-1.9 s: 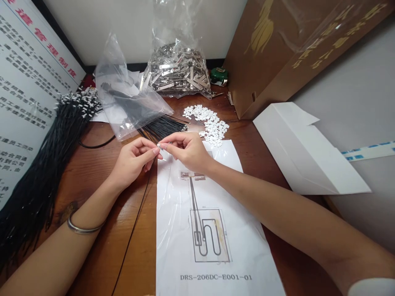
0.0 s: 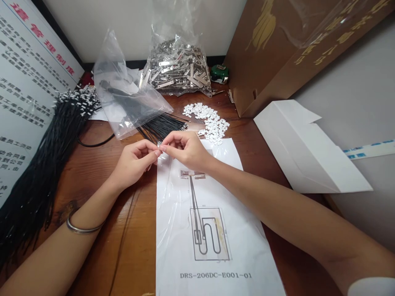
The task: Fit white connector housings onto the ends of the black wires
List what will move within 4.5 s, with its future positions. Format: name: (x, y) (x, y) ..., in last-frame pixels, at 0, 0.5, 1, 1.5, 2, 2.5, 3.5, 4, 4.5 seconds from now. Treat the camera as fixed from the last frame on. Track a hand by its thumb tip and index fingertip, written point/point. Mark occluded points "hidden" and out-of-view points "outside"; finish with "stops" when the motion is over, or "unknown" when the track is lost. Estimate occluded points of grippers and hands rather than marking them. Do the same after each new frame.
thin black wire: (127, 218) (113, 220) (111, 220) (107, 221) (103, 235) (102, 234) (103, 235) (101, 236) (98, 236)
small white connector housing: (159, 148) (162, 151) (162, 152) (163, 154) (163, 155) (163, 153) (165, 157) stops
left hand: (164, 153)/(159, 156) (167, 155)/(160, 158) (164, 155)/(161, 160) (163, 155)/(157, 162) (167, 155)/(159, 163) (167, 154)/(160, 162) (164, 157)/(160, 164) stops
right hand: (158, 148)/(162, 151) (162, 151)/(170, 160) (163, 152)/(169, 160) (164, 153)/(169, 162) (163, 155)/(169, 163) (163, 153)/(170, 164) (165, 157)/(175, 167) stops

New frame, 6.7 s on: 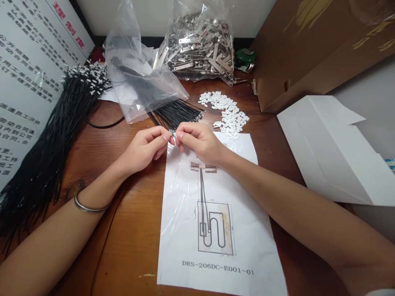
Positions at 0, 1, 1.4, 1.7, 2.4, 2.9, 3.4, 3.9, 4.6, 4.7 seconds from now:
thin black wire: (115, 212) (115, 211) (115, 211) (116, 211) (116, 210) (126, 209) (126, 209) (136, 204) (155, 119) (149, 117)
small white connector housing: (174, 136) (174, 141) (174, 142) (174, 142) (175, 139) (175, 140) (173, 141) (173, 140) (149, 120) (142, 116)
left hand: (174, 138)/(170, 146) (179, 139)/(167, 150) (178, 139)/(168, 152) (177, 141)/(169, 153) (180, 138)/(171, 148) (180, 139)/(172, 150) (179, 140)/(171, 150) (180, 141)/(168, 154) (150, 104)/(160, 139) (141, 98)/(150, 133)
right hand: (175, 136)/(178, 146) (174, 139)/(180, 151) (174, 141)/(181, 152) (174, 141)/(182, 152) (176, 139)/(180, 146) (176, 138)/(179, 146) (173, 138)/(179, 148) (181, 114)/(183, 128) (198, 95)/(196, 112) (196, 97)/(194, 113)

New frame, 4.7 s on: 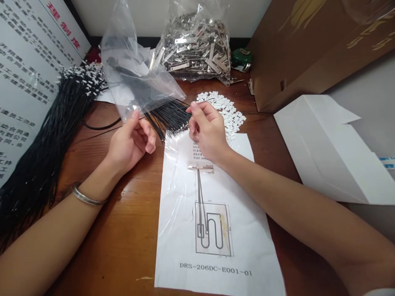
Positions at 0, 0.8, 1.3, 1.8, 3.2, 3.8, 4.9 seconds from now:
left hand: (136, 99)/(147, 134) (125, 107)/(128, 115) (160, 149)/(165, 148) (158, 147)/(162, 148) (156, 141)/(155, 141) (153, 139)/(157, 135) (153, 141)/(159, 136)
right hand: (192, 97)/(191, 113) (176, 123)/(178, 123) (170, 143)/(162, 140) (169, 142)/(162, 140) stops

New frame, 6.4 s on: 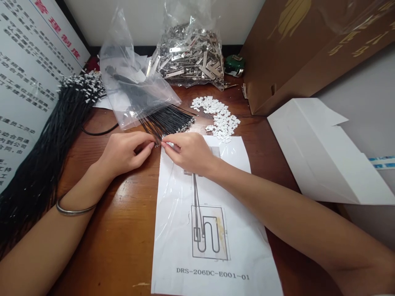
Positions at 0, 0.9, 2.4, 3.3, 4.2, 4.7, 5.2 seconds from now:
thin black wire: hidden hidden (141, 121) (146, 124) (143, 124) (146, 123) (148, 131)
left hand: (151, 145)/(155, 143) (153, 147)/(160, 134) (149, 135)/(143, 136) (159, 149)/(166, 133) (159, 149)/(161, 129) (158, 145)/(159, 136) (146, 134)/(147, 124)
right hand: (165, 143)/(164, 149) (159, 147)/(158, 138) (163, 144)/(154, 146) (163, 145)/(154, 145) (159, 149)/(153, 150) (161, 140)/(156, 138) (160, 150)/(155, 150)

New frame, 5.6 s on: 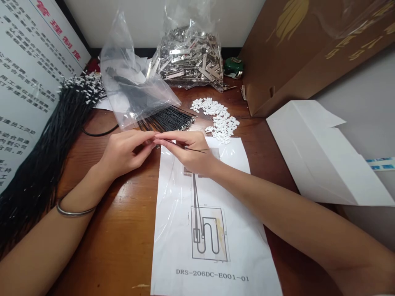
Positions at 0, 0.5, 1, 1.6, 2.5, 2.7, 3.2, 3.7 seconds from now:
thin black wire: (154, 141) (154, 145) (153, 158) (157, 155) (165, 139) (156, 150) (149, 182) (144, 181)
left hand: (153, 143)/(159, 136) (154, 144)/(161, 142) (148, 151)/(155, 151) (152, 154)/(153, 154) (149, 150)/(155, 155) (149, 152)/(154, 163) (159, 159)/(155, 161) (157, 158)/(156, 163)
right hand: (160, 143)/(153, 140) (158, 143)/(154, 139) (163, 139)/(160, 141) (162, 142)/(160, 144) (191, 102)/(186, 116) (177, 111)/(177, 125) (152, 153)/(162, 159) (162, 130)/(166, 146)

